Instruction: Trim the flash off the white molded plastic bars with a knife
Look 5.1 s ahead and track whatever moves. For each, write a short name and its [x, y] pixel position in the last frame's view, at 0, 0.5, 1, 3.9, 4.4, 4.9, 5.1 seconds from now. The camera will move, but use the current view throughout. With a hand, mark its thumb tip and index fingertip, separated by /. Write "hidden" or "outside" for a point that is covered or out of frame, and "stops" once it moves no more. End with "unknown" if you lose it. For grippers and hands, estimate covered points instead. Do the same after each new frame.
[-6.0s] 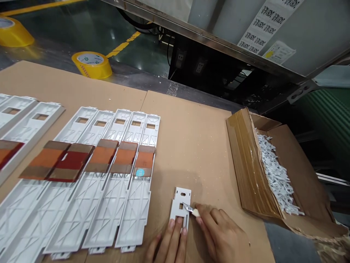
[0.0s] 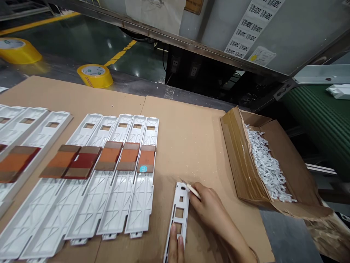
small trimming knife: [192, 190] [194, 189] [211, 196] hidden hidden outside [211, 213]
white plastic bar with one square hole: [340, 91] [340, 91] [340, 91] outside outside [176, 214] [106, 242]
right hand: [191, 191]/[189, 196] [191, 189]/[192, 198] [213, 197]/[208, 190] outside outside unknown

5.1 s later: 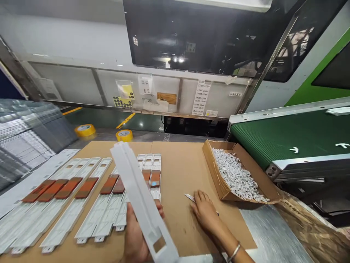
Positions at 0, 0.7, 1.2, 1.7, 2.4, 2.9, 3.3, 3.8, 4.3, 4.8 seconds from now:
small trimming knife: [193, 199] outside outside outside outside outside outside [177, 257] [177, 257] [183, 251]
white plastic bar with one square hole: [142, 201] [123, 222] [122, 225] [124, 225] [128, 224] [131, 220] [123, 216] [113, 219] [111, 219] [117, 222]
left hand: [137, 200]/[156, 201] [117, 208]/[125, 196] [115, 211]/[126, 195] [119, 209]/[128, 194] [121, 209]/[132, 193] [125, 207]/[136, 192] [127, 216]/[134, 204] [131, 220]/[126, 216] [132, 220]/[126, 218] [130, 220]/[127, 217]
right hand: [192, 197]/[192, 192] outside outside outside outside outside outside/[177, 260] outside/[179, 251] outside/[178, 250] outside/[185, 244]

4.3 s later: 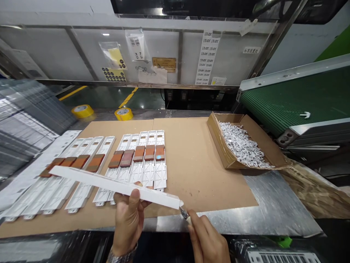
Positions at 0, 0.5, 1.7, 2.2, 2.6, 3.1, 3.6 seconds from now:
small trimming knife: [186, 215] [192, 210] [203, 203] [223, 214] [189, 223] [175, 229] [175, 229]
white plastic bar with one square hole: [119, 187] [125, 189] [139, 198] [147, 189] [140, 184] [142, 183] [144, 184]
left hand: [139, 187]/[134, 186] [137, 187]/[135, 185] [137, 195]/[142, 192] unknown
right hand: [191, 228]/[187, 210] [196, 222]/[193, 205] [205, 214]/[202, 197] [208, 212]/[201, 207] [193, 229]/[184, 224] [181, 236]/[184, 250] [180, 235]/[185, 250]

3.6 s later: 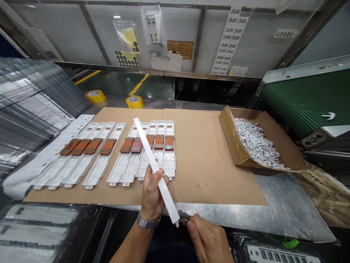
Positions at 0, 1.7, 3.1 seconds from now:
small trimming knife: [185, 217] [202, 213] [194, 206]
white plastic bar with one square hole: [156, 171] [149, 166] [131, 168]
left hand: [164, 169]/[157, 163] [162, 172]/[149, 162] [170, 178]/[143, 171]
right hand: [190, 223]/[194, 237] [206, 218]/[198, 204] [200, 218]/[195, 205]

